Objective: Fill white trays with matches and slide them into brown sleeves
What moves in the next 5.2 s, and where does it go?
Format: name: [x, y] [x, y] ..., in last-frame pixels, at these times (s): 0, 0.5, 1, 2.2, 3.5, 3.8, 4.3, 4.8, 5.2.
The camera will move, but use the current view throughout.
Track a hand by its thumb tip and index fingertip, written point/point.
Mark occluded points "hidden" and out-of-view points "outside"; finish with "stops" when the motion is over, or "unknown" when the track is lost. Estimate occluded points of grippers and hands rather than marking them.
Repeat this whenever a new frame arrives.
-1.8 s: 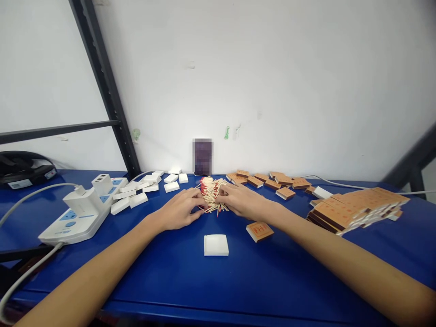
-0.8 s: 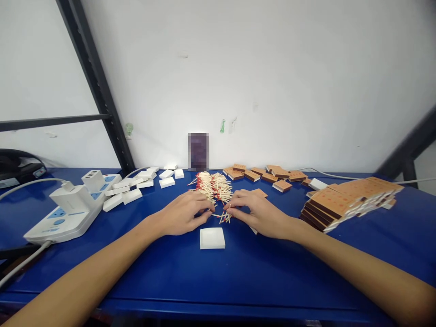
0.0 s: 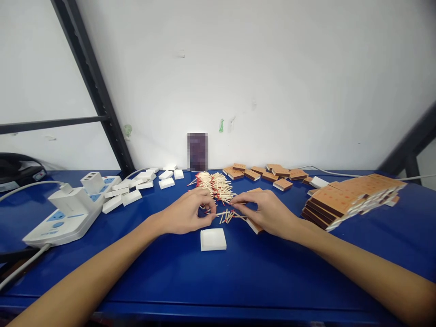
red-tipped match: [236, 203] [215, 230] [212, 235] [212, 235] hidden hidden hidden hidden hidden
red-tipped match: hidden hidden hidden hidden [220, 199] [222, 205] [226, 204] stops
left hand: [213, 217]/[214, 220] [205, 215]/[207, 216] [212, 215]/[209, 218] [218, 213]/[222, 216] [215, 236]/[210, 236] [211, 239]/[214, 233] [212, 240]/[216, 237] [215, 236]/[217, 239] [226, 236]/[215, 233]
right hand: [234, 204]/[230, 208] [219, 229]/[213, 227] [236, 211]/[243, 214] [238, 214]/[232, 215] [221, 203]/[221, 208] [224, 208]/[222, 208] [228, 207]/[227, 207] stops

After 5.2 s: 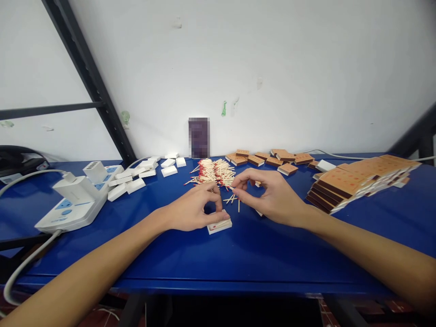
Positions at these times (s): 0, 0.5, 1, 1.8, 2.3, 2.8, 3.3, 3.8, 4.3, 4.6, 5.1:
red-tipped match: [232, 188] [220, 206] hidden hidden hidden hidden hidden hidden hidden hidden hidden
small bunch of matches: hidden hidden [230, 199] [223, 192] [224, 192] [230, 203] [225, 219] [225, 219] hidden hidden hidden
red-tipped match: hidden hidden hidden [229, 200] [229, 200] [229, 200] [229, 200] [229, 197] [223, 217] hidden hidden
left hand: [230, 219]/[218, 217] [220, 241]/[213, 210] [226, 235]/[224, 216] [227, 195]/[223, 199] [223, 192]/[220, 196] [203, 170]/[196, 184] [214, 186]/[201, 193] [228, 197]/[231, 200] [222, 222]/[225, 221] [226, 234]/[224, 217] [225, 234]/[226, 218]
right hand: [235, 191]/[233, 189] [221, 207]/[221, 210] [236, 196]/[231, 198] [228, 190]/[230, 195] [228, 194]/[218, 191] [226, 205]/[226, 205] [234, 193]/[231, 196] [228, 197]/[229, 200] [241, 183]/[229, 177] [239, 196]/[239, 196] [240, 201]/[235, 202]

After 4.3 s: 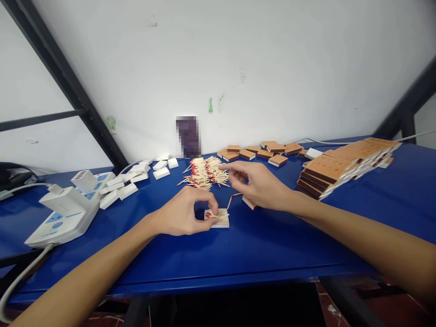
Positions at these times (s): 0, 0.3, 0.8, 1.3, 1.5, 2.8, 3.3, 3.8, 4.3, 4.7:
small bunch of matches: hidden [224, 195] [223, 193] [222, 191] [224, 185] [238, 195] [215, 201] [211, 202] stops
left hand: [213, 220]/[216, 219] [218, 231]/[215, 215] [218, 232]/[217, 215] [219, 229]/[227, 218] [219, 230]/[231, 215] [216, 226]/[212, 207] [201, 195]/[202, 196] [206, 205]/[210, 205] [190, 192]/[194, 192] [197, 193]/[197, 194]
right hand: [230, 179]/[219, 174] [228, 192]/[228, 192] [230, 197]/[226, 198] [227, 192]/[226, 194] [229, 185]/[218, 184] [244, 194]/[242, 195] [217, 200]/[220, 204] [213, 198]/[217, 202] [225, 188]/[218, 192] [211, 195]/[212, 199]

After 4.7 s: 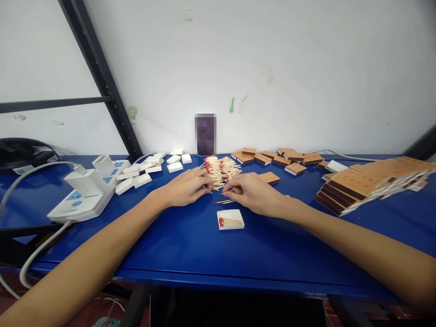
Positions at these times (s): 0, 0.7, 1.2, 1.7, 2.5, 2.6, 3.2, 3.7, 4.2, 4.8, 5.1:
white matchbox tray: [230, 219] [230, 219] [230, 219] [230, 219] [221, 222] [222, 222] [226, 225] stops
small bunch of matches: [225, 202] [226, 205] [233, 202] [238, 199] [215, 219] [218, 222] hidden hidden hidden hidden hidden
left hand: [210, 190]/[210, 191] [223, 191]/[223, 194] [226, 193]/[223, 195] [213, 184]/[213, 189] [206, 189]/[203, 190] [205, 188]/[202, 190] [203, 192]/[199, 194] [210, 197]/[206, 200] [210, 196]/[206, 199] [213, 202]/[209, 205] [206, 192]/[206, 196]
right hand: [225, 193]/[225, 198] [235, 203]/[236, 208] [244, 202]/[247, 205] [248, 203]/[255, 206] [231, 219]/[231, 217] [231, 222]/[229, 216] [230, 233]/[214, 230] [218, 200]/[226, 203] [224, 201]/[226, 206] [229, 190]/[225, 190] [222, 190]/[220, 191]

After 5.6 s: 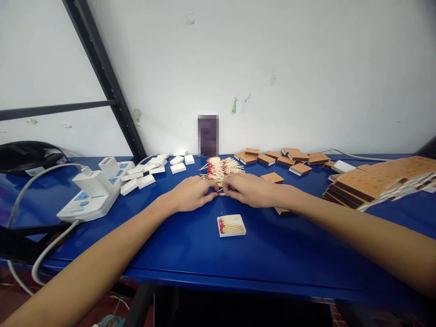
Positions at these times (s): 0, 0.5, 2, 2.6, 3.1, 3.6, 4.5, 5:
small bunch of matches: [222, 193] [235, 201] [233, 225] hidden hidden hidden hidden hidden
small bunch of matches: hidden hidden [214, 189] [218, 198] [222, 202] [230, 205] [231, 224] [231, 224]
left hand: [216, 195]/[216, 195] [221, 193]/[217, 195] [204, 186]/[203, 189] [207, 200]/[208, 202] [216, 187]/[214, 189] [214, 188]/[213, 191] [214, 195]/[213, 197] [217, 193]/[215, 195]
right hand: [226, 192]/[227, 195] [239, 202]/[242, 206] [224, 187]/[228, 190] [225, 194]/[226, 198] [228, 200]/[231, 204] [238, 204]/[243, 209] [231, 191]/[229, 189] [225, 192]/[223, 190]

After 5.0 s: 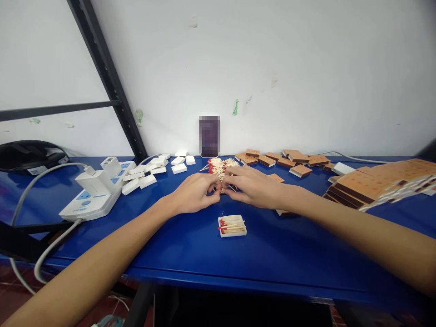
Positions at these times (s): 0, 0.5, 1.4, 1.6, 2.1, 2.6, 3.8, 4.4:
left hand: [218, 193]/[216, 195] [218, 237]/[218, 215] [230, 231]/[217, 220] [228, 202]/[221, 202] [221, 197]/[223, 196] [219, 197]/[221, 197] [222, 194]/[224, 191] [223, 200]/[220, 204]
right hand: [226, 192]/[224, 191] [237, 218]/[237, 217] [237, 225]/[243, 230] [239, 199]/[243, 205] [235, 191]/[235, 192] [231, 194]/[231, 195] [239, 219]/[243, 226] [235, 189]/[239, 194]

